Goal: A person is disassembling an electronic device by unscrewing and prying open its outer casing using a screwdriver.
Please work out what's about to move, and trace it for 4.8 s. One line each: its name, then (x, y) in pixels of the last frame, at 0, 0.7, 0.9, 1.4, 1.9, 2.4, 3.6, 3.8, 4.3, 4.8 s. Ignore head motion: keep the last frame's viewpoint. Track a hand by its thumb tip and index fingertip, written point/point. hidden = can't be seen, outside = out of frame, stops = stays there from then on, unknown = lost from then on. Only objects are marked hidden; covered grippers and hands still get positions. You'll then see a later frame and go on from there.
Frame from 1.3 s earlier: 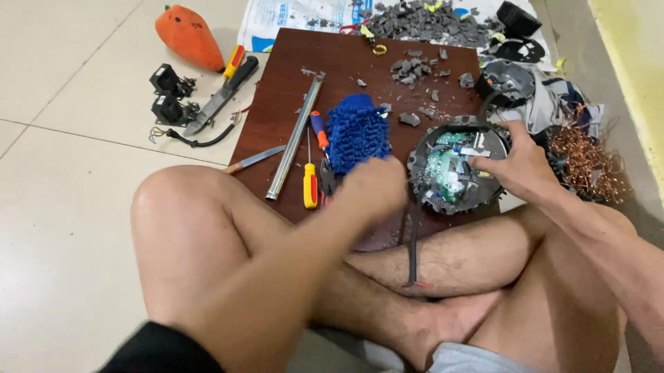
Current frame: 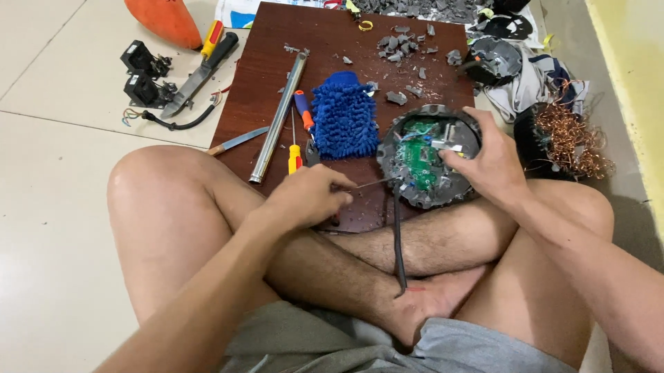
round gray motor casing with green circuit board: (431, 157) (414, 164) (415, 162) (429, 160) (434, 157) (438, 156) (435, 150) stops
thin metal-shaft screwdriver: (355, 188) (342, 196) (342, 196) (371, 185) (368, 190) (377, 191) (382, 194) (377, 202) (398, 195) hidden
left hand: (343, 200)/(351, 191) (331, 204)/(339, 197) (333, 206)/(341, 200) (354, 191)/(358, 193) (349, 201)/(351, 200) (360, 205)/(364, 202) (364, 215)/(376, 210) (364, 208)/(368, 210) (375, 212)/(377, 217) (391, 218)/(394, 222)
right hand: (441, 156)/(466, 110) (429, 162)/(439, 111) (430, 160)/(442, 111) (447, 155)/(454, 110) (453, 153)/(466, 110) (457, 152)/(469, 105) (437, 160)/(483, 131) (436, 162)/(473, 137) (435, 166)/(470, 140) (439, 162)/(473, 141)

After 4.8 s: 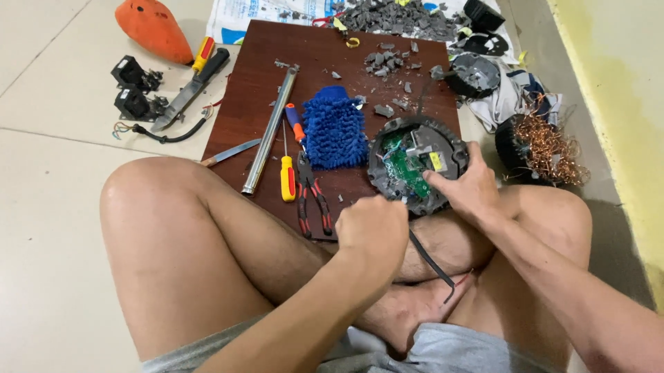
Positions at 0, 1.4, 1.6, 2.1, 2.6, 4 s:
thin metal-shaft screwdriver: hidden (378, 209) (374, 213) (362, 203) (351, 201) (371, 206)
left hand: (380, 228)/(384, 231) (372, 214)/(376, 212) (365, 214)/(371, 212) (359, 208)/(360, 207) (345, 207)/(346, 202) (365, 217)/(370, 209)

